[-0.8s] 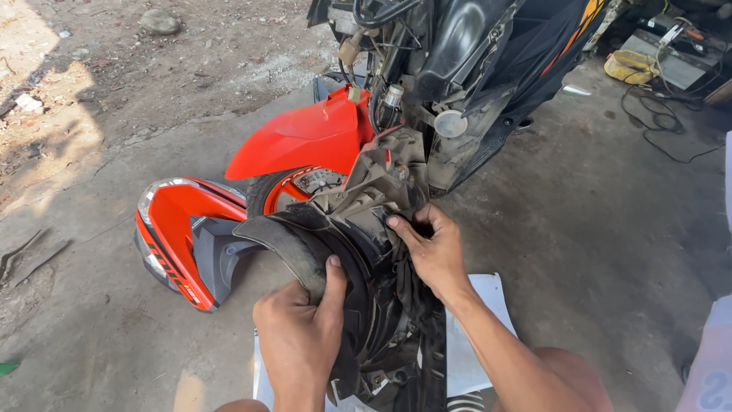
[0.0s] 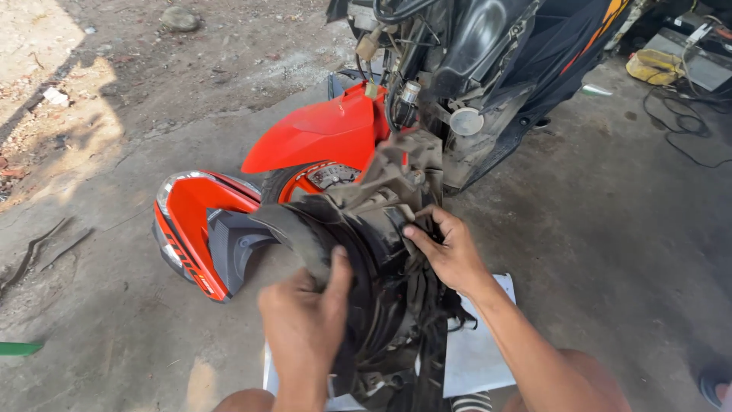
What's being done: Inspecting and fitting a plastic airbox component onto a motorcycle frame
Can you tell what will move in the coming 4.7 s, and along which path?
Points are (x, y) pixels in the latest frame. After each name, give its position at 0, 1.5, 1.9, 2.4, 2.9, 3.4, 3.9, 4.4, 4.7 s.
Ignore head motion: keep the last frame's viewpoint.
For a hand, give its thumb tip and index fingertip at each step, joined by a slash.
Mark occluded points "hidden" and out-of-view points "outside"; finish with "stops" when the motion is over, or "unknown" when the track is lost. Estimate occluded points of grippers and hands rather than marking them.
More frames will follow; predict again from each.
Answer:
dusty black plastic motorcycle housing: (360, 263) (372, 268) (376, 265) (352, 255) (345, 255) (341, 254) (350, 263) (365, 264) (364, 262)
dark cloth rag: (429, 280) (439, 291) (446, 273) (415, 273) (400, 277) (398, 271) (396, 264) (406, 265) (405, 272)
left hand: (334, 256)/(323, 302) (339, 257)/(326, 299) (338, 249)/(327, 293) (320, 244)/(312, 295) (310, 250)/(306, 300) (301, 245)/(298, 293) (323, 250)/(312, 303) (344, 257)/(331, 307) (344, 253)/(329, 304)
right hand: (407, 233)/(409, 224) (411, 240)/(422, 245) (442, 230)/(432, 217) (410, 245)/(402, 214) (396, 242)/(394, 228) (390, 238)/(390, 228) (388, 225)/(396, 228) (399, 218)/(401, 218) (397, 230)/(399, 222)

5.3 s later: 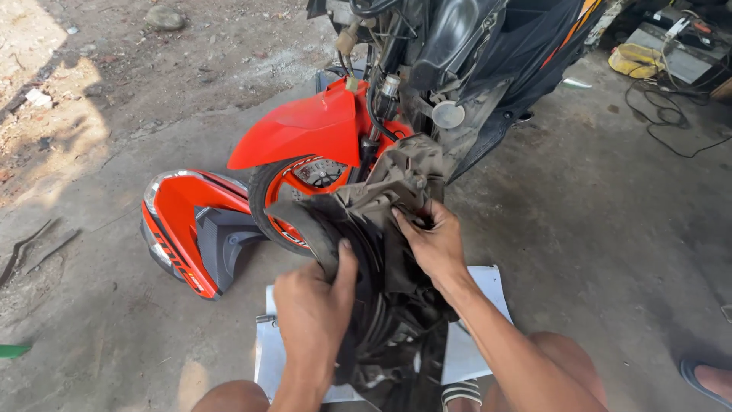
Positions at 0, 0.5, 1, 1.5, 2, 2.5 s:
dark cloth rag: (409, 275) (417, 285) (409, 278) (407, 279) (404, 280) (419, 288)
left hand: (341, 249)/(327, 293) (335, 240)/(323, 280) (356, 251)/(338, 294) (338, 242)/(319, 284) (363, 254)/(348, 285) (358, 256)/(343, 293)
right hand: (399, 221)/(406, 222) (403, 233)/(415, 222) (398, 239)/(419, 234) (392, 242)/(412, 235) (392, 236)/(404, 223) (402, 231)/(401, 218)

